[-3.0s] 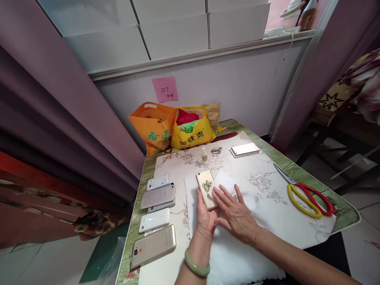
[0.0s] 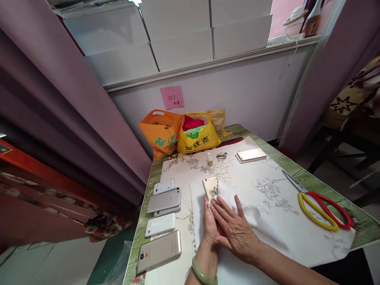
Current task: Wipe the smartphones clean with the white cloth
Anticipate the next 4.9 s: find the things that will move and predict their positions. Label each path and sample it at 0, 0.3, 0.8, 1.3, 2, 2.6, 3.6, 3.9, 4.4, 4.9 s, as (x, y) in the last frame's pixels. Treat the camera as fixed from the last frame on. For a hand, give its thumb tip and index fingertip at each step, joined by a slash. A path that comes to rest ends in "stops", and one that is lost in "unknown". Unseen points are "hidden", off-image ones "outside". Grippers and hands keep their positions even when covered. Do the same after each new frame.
gold smartphone with ring holder: (213, 195) (215, 197) (223, 204) (216, 197) (218, 197) (221, 197) (218, 180) (214, 180) (221, 189) (225, 218)
white cloth: (236, 245) (240, 247) (244, 242) (242, 243) (243, 236) (241, 228) (243, 231) (243, 234) (239, 239) (240, 246)
left hand: (207, 200)/(215, 196) (207, 196)/(216, 192) (214, 195)/(224, 194) (209, 196)/(214, 191) (216, 198)/(212, 191) (216, 191)/(215, 190) (214, 176)/(215, 179) (209, 181)/(211, 179) (192, 185)/(205, 186) (231, 206)/(224, 213)
right hand: (212, 243)/(210, 207) (223, 223)/(222, 196) (228, 216)/(217, 183) (226, 205)/(220, 188) (231, 176)/(229, 178) (226, 189)/(229, 196) (232, 183)/(232, 192) (230, 185)/(231, 193) (235, 181)/(231, 187) (230, 197)/(229, 204)

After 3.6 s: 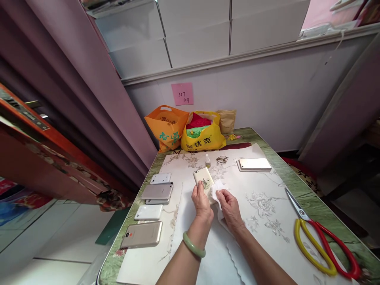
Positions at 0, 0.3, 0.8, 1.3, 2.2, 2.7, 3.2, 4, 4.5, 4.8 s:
gold smartphone with ring holder: (205, 185) (203, 184) (205, 195) (201, 224) (202, 195) (205, 197) (209, 213) (211, 202) (200, 212) (202, 226)
white cloth: (217, 241) (216, 244) (209, 249) (209, 256) (210, 239) (212, 236) (210, 236) (212, 233) (212, 237) (214, 241)
left hand: (202, 180)/(204, 183) (196, 183)/(201, 182) (177, 185)/(191, 188) (210, 215)/(203, 219) (197, 185)/(200, 188) (200, 187)/(206, 188) (208, 196)/(211, 207) (205, 187)/(210, 192) (202, 196)/(203, 206) (210, 212)/(198, 218)
right hand: (218, 192)/(218, 199) (216, 193)/(217, 201) (221, 190)/(218, 195) (211, 205)/(211, 211) (210, 199)/(217, 205) (211, 197)/(219, 206) (221, 189)/(222, 197) (216, 194)/(213, 200) (217, 192)/(218, 201) (216, 193)/(215, 206)

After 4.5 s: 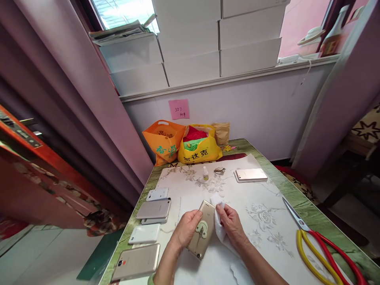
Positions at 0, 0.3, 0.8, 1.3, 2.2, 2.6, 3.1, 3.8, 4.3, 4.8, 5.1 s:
gold smartphone with ring holder: (202, 229) (205, 245) (208, 233) (211, 243) (206, 238) (205, 236) (214, 225) (219, 224) (216, 220) stops
white cloth: (217, 257) (219, 262) (217, 265) (222, 274) (217, 280) (219, 261) (224, 257) (226, 260) (222, 263) stops
left hand: (204, 212)/(205, 222) (213, 228)/(201, 236) (210, 215)/(208, 228) (213, 222)/(213, 234) (203, 224)/(204, 235) (202, 223)/(202, 234) (212, 209)/(215, 218) (219, 211)/(219, 211) (213, 208)/(215, 207) stops
right hand: (218, 205)/(219, 216) (218, 207)/(217, 221) (217, 208)/(217, 208) (220, 205)/(223, 206) (216, 213)/(221, 225) (247, 184)/(243, 193) (251, 194)/(256, 201) (225, 207)/(222, 198) (225, 217)/(214, 207) (222, 214)/(212, 204) (227, 224)/(216, 214)

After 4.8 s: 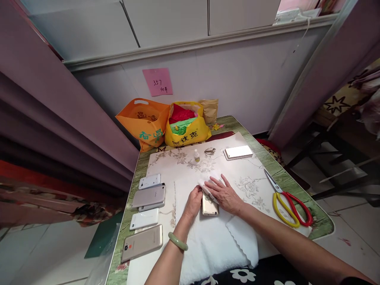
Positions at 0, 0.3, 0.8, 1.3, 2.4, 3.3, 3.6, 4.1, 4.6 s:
gold smartphone with ring holder: (210, 198) (210, 197) (209, 198) (209, 196) (209, 197) (209, 196) (209, 196) (209, 197) (210, 206)
white cloth: (216, 230) (217, 230) (217, 231) (217, 231) (218, 227) (225, 223) (225, 223) (225, 225) (221, 230)
left hand: (204, 191)/(208, 187) (205, 191)/(208, 187) (206, 192)/(208, 186) (205, 191)/(207, 185) (206, 192)/(207, 186) (205, 191)/(206, 186) (205, 191)/(206, 185) (206, 193)/(209, 187) (209, 195)/(212, 193)
right hand: (215, 192)/(205, 185) (220, 201)/(210, 194) (224, 214)/(216, 215) (220, 205)/(214, 204) (224, 192)/(217, 189) (282, 232)/(276, 213) (268, 197)/(266, 192) (228, 179)/(228, 177) (217, 192)/(216, 190)

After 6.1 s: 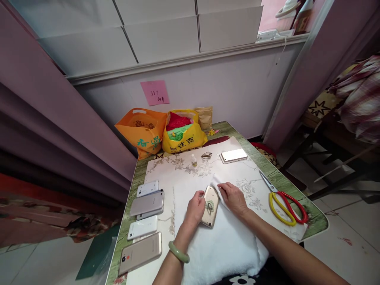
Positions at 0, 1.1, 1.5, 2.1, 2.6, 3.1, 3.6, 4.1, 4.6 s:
gold smartphone with ring holder: (209, 206) (209, 205) (209, 205) (209, 207) (201, 194) (197, 199) stops
white cloth: (221, 231) (222, 232) (223, 233) (223, 232) (223, 231) (204, 232) stops
small clear spray bottle: (194, 161) (194, 161) (194, 161) (194, 161) (194, 161) (194, 161) (198, 164) (211, 198) (212, 204)
left hand: (206, 198)/(207, 194) (206, 207)/(209, 207) (207, 206)/(209, 206) (208, 206)/(209, 211) (197, 189)/(201, 188) (192, 193)/(196, 189) stops
right hand: (221, 188)/(218, 188) (223, 188)/(219, 188) (222, 188)/(219, 188) (222, 188)/(219, 188) (219, 192)/(218, 189) (203, 169)/(205, 166) (197, 163)/(197, 161) (207, 202)/(204, 187) (209, 207)/(204, 196)

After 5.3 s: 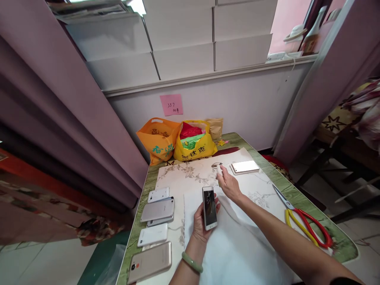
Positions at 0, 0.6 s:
small clear spray bottle: (220, 172) (208, 171)
right hand: (218, 176)/(218, 169) (207, 174)/(209, 164)

